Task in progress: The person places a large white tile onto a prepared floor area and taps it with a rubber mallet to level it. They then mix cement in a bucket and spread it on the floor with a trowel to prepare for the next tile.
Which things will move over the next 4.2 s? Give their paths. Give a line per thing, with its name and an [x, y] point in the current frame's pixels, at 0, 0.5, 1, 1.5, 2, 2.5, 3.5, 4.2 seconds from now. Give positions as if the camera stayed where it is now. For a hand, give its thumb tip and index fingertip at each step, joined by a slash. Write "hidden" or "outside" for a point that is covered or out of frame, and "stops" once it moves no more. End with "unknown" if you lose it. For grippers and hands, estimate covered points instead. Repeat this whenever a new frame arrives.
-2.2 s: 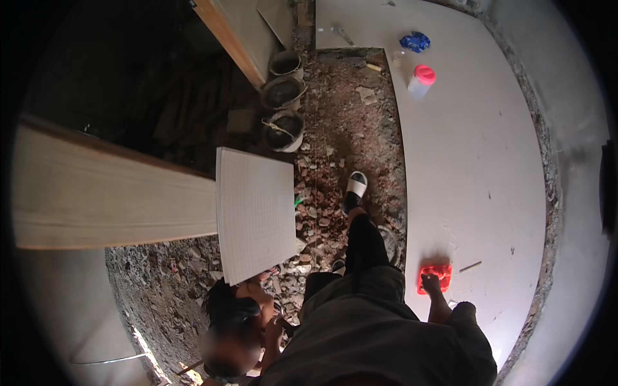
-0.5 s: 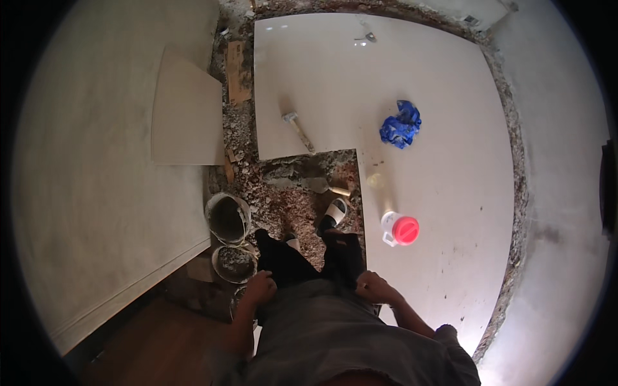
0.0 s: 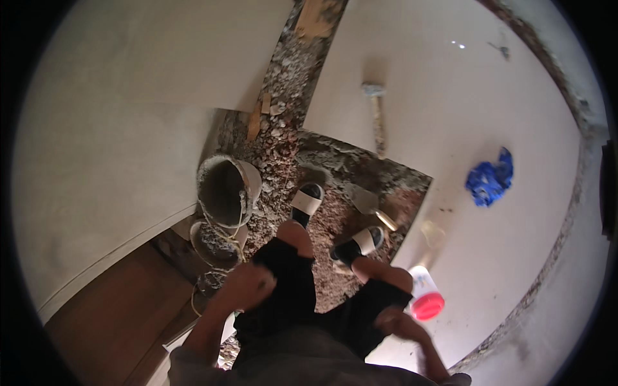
rubber mallet with wooden handle: [377, 111] [377, 111] [379, 107] [384, 107] [386, 107] [378, 113] [389, 113] [406, 144]
left hand: [273, 285]/[267, 285] [297, 166]/[290, 162] [300, 169]/[294, 166] [300, 169]/[296, 168] [299, 170]/[295, 167] [283, 157]/[278, 154] [360, 131]/[349, 104] [363, 132]/[352, 101]
right hand: [383, 321]/[383, 323] [405, 147]/[412, 147] [396, 141]/[409, 141] [395, 140]/[409, 141] [392, 141]/[406, 141] [344, 66]/[352, 63] [385, 139]/[395, 135] [399, 167]/[404, 164]

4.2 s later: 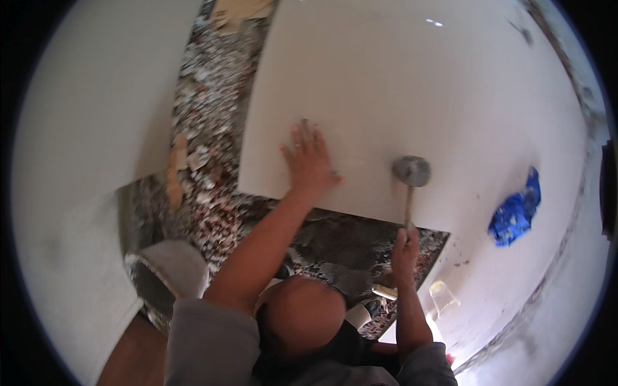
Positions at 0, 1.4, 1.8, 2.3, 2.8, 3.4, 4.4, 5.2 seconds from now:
rubber mallet with wooden handle: [410, 189] [385, 96] [358, 82] [417, 190] [412, 208] [362, 210] [415, 216] [475, 162]
right hand: [401, 228]/[407, 219] [383, 153]/[391, 155] [374, 134]/[384, 141] [398, 219]/[401, 218] [395, 232]/[398, 228] [354, 230]/[361, 226] [398, 237]/[399, 240] [441, 199]/[440, 200]

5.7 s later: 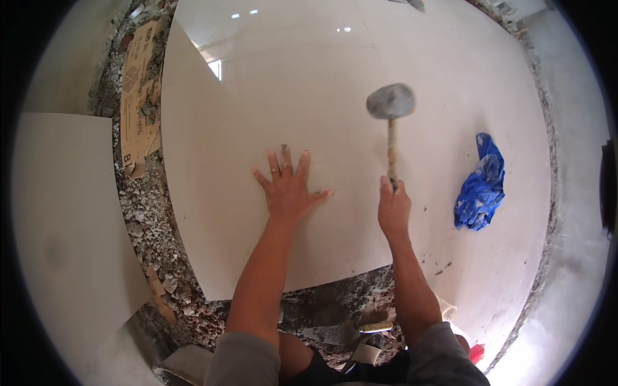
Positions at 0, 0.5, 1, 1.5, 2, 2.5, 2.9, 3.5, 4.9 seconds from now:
rubber mallet with wooden handle: [392, 127] [360, 94] [354, 108] [366, 210] [357, 230] [394, 242] [345, 246] [328, 223] [331, 226]
left hand: [329, 194]/[303, 153] [327, 193]/[302, 152] [325, 189]/[304, 150] [319, 183]/[300, 142] [304, 238]/[288, 192] [282, 266]/[244, 230] unknown
right hand: [383, 182]/[388, 191] [358, 146]/[366, 155] [357, 155]/[364, 167] [358, 259]/[366, 258] [347, 282]/[359, 274] [353, 292]/[352, 286] [321, 283]/[334, 274] [326, 278]/[345, 268] [335, 272]/[345, 265]

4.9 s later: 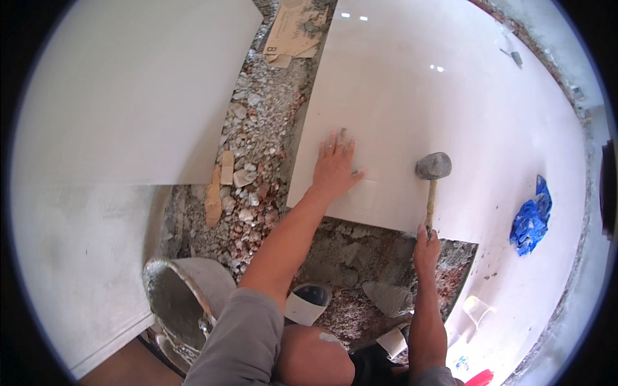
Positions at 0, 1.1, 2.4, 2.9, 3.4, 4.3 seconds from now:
rubber mallet with wooden handle: [433, 185] [441, 123] [446, 128] [465, 161] [473, 135] [465, 163]
left hand: [364, 170]/[351, 138] [379, 38]/[366, 23] [418, 157]/[417, 131] unknown
right hand: [423, 227]/[426, 230] [435, 155]/[440, 163] [434, 169]/[434, 181] [449, 200]/[450, 212] [462, 166]/[461, 179] [412, 333]/[419, 319]

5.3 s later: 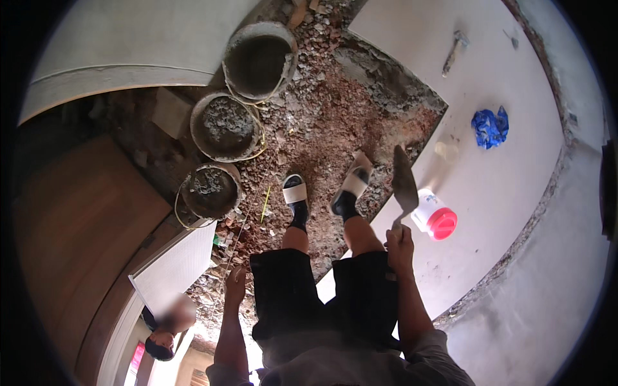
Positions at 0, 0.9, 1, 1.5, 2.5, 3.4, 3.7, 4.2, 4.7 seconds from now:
metal trowel with wooden handle: [404, 193] [394, 112] [388, 132] [416, 133] [370, 180] [343, 153] [318, 155] [317, 160] [327, 168]
bucket of smooth wet cement: [260, 61] [260, 61] [260, 61] [260, 61] [260, 61] [260, 61] [260, 61] [260, 61] [272, 66]
left hand: [244, 270]/[243, 266] [283, 193]/[276, 179] [291, 180]/[284, 167] [296, 181]/[293, 169] [301, 196]/[300, 182] [313, 228]/[307, 206] [270, 181]/[258, 165] [253, 108]/[244, 114] [252, 61]/[257, 58]
right hand: [389, 232]/[397, 226] [390, 134]/[397, 133] [389, 155]/[393, 152] [414, 143]/[420, 141] [368, 199]/[374, 196] [351, 174]/[357, 166] [331, 178]/[338, 171] [327, 182]/[335, 171] [328, 183]/[336, 174]

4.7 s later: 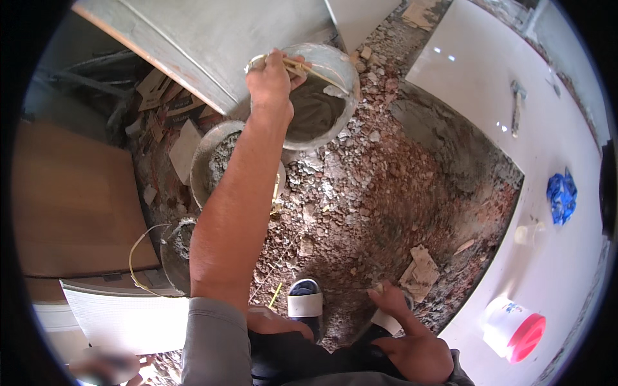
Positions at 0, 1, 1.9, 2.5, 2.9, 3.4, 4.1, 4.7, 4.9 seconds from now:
metal trowel with wooden handle: [371, 270] [491, 232] [444, 221] [427, 269] [445, 220] [445, 250] [451, 223] [431, 254] [451, 242]
bucket of smooth wet cement: [309, 98] [397, 191] [429, 210] [447, 240] [437, 221] [436, 222] [432, 221] [434, 223] [436, 223]
left hand: [275, 52]/[284, 55] [335, 143]/[336, 159] [417, 158]/[412, 164] [461, 203]/[444, 203] [431, 176]/[418, 177] [429, 175]/[422, 174] [428, 174]/[423, 174] [427, 175]/[419, 175] [431, 178]/[416, 181]
right hand: [369, 293]/[381, 282] [479, 292]/[487, 276] [459, 250]/[458, 231] [434, 288]/[443, 283] [441, 249]/[450, 240] [449, 278]/[458, 268] [445, 253]/[454, 247] [431, 273]/[440, 268] [446, 268]/[455, 265]

